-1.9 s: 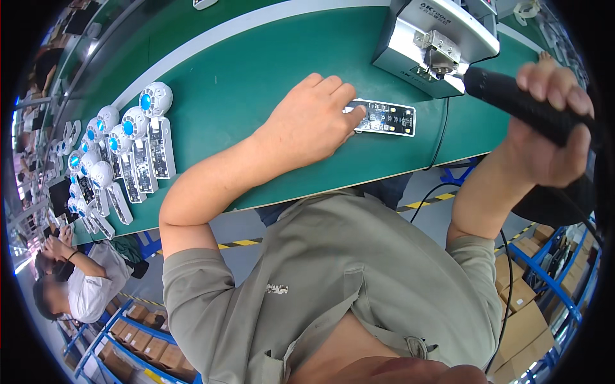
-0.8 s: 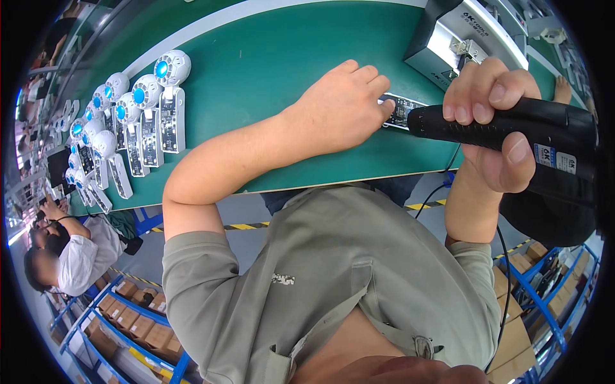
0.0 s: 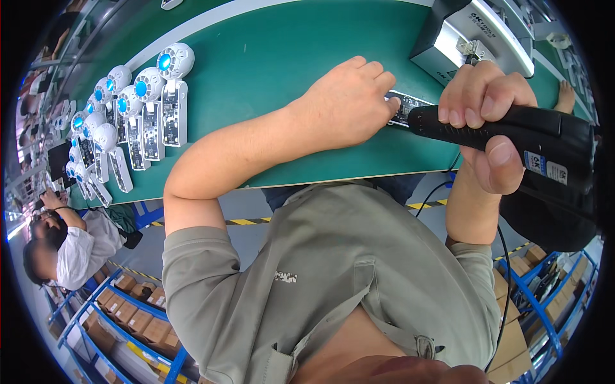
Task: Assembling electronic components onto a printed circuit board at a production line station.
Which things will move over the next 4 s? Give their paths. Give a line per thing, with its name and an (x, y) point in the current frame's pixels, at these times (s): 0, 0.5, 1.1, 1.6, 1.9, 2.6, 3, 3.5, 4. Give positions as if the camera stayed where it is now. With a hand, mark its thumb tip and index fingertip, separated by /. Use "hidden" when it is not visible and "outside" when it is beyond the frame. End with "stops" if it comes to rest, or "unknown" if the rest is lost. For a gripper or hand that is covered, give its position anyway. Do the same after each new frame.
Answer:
black electric screwdriver: (507, 136) (544, 169) (533, 154) (529, 139) (528, 142) (524, 138) (575, 148) (542, 137) (518, 114)
white handheld fan with exposed circuit board: (395, 111) (394, 115) outside outside stops
white handheld fan with exposed circuit board: hidden hidden outside outside outside outside (410, 121) (402, 115) (403, 117)
right hand: (494, 156)/(489, 108) (563, 202)/(568, 149) (534, 153)/(534, 133) (528, 132)/(527, 108) (526, 133)/(525, 109) (519, 127)/(523, 109) (589, 155)/(590, 125) (561, 148)/(559, 105) (532, 126)/(517, 76)

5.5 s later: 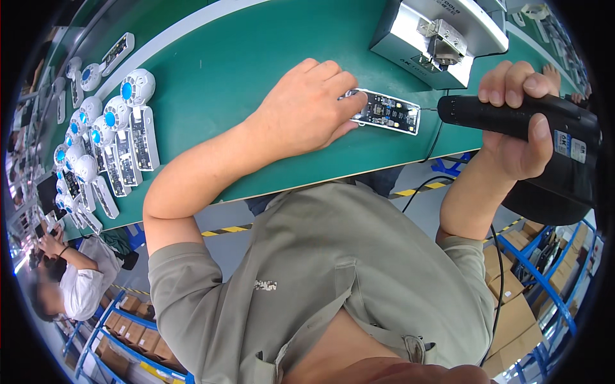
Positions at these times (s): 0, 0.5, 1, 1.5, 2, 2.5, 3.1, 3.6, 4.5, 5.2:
black electric screwdriver: (521, 120) (516, 112) (533, 85) (518, 147) (508, 149) (541, 116) (490, 129) (474, 123) (501, 114) (497, 112)
white handheld fan with exposed circuit board: (363, 107) (363, 108) (363, 109) (362, 106) (366, 108) (357, 110) (347, 113) (341, 115) outside outside
right hand: (536, 128)/(530, 84) (527, 118)/(518, 78) (571, 118)/(557, 63) (546, 176)/(540, 115) (525, 173)/(522, 124) unknown

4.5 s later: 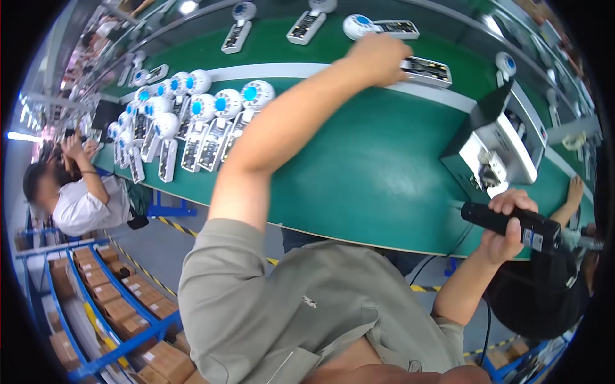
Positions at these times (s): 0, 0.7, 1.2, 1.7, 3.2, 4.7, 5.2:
black electric screwdriver: (511, 225) (509, 223) (509, 225) (514, 227) (498, 203) (521, 220) (532, 208)
white handheld fan with exposed circuit board: (408, 69) (371, 46) stops
white handheld fan with exposed circuit board: (504, 75) (504, 75) (504, 75) (435, 53) (422, 200) (422, 194) (421, 193)
left hand: (396, 75)/(397, 57) (376, 12)/outside (439, 34)/(440, 26) (454, 70)/(452, 62) (406, 200)/(415, 189) (403, 194)/(417, 183) unknown
right hand: (512, 228)/(517, 199) (509, 227)/(514, 202) (503, 227)/(510, 201) (512, 222)/(515, 200) (505, 204)/(498, 167) (530, 227)/(530, 194) (563, 240)/(561, 200)

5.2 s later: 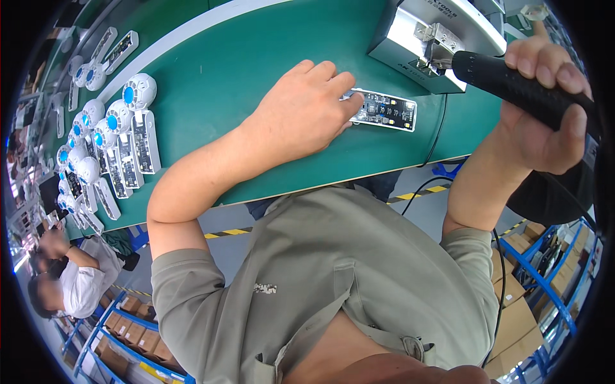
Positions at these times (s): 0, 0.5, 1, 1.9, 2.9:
black electric screwdriver: (524, 91) (521, 111) (512, 113) (536, 110) (463, 114)
right hand: (578, 137)/(567, 79) (554, 131)/(542, 77) (531, 121)/(515, 73) (579, 140)/(573, 89) (488, 141)/(463, 86)

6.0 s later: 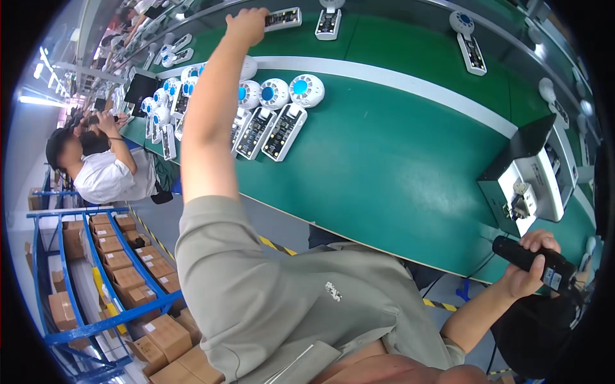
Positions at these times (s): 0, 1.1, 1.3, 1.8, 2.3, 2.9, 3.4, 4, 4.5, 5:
black electric screwdriver: (534, 262) (542, 244) (542, 259) (567, 268) (549, 256) (533, 238) (535, 237) (560, 254) (545, 268) (544, 263)
white handheld fan with exposed circuit board: (269, 20) (226, 42) stops
white handheld fan with exposed circuit board: (329, 16) (468, 202) (471, 215) (458, 216) stops
left hand: (264, 27)/(269, 12) (466, 212)/(473, 206) (462, 210)/(467, 201) (449, 216)/(456, 207) (443, 213)/(458, 204) stops
right hand: (538, 260)/(542, 241) (551, 241)/(551, 228) (556, 260)/(556, 251) (576, 281)/(585, 251) (566, 267)/(570, 234) (536, 238)/(538, 212) (533, 232)/(536, 207) (572, 263)/(575, 236) (553, 273)/(560, 243) (547, 264)/(550, 240)

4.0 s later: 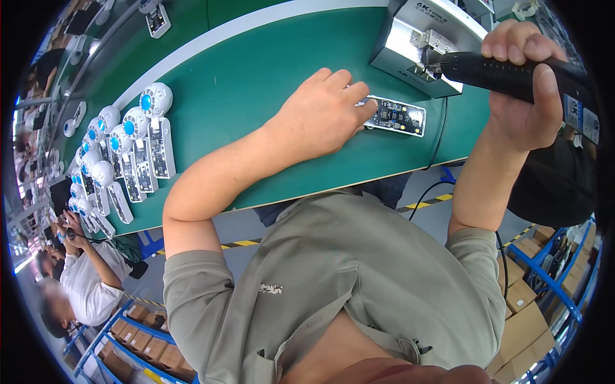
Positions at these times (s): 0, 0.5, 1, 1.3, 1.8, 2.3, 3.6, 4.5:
black electric screwdriver: (524, 84) (515, 111) (509, 106) (524, 103) (518, 96) (509, 140) (520, 80) (472, 113)
right hand: (549, 88)/(529, 50) (528, 113)/(515, 72) (512, 105)/(498, 74) (564, 127)/(560, 85) (557, 112)/(532, 58) (529, 157)/(518, 107) (548, 98)/(526, 50) (437, 138)/(447, 105)

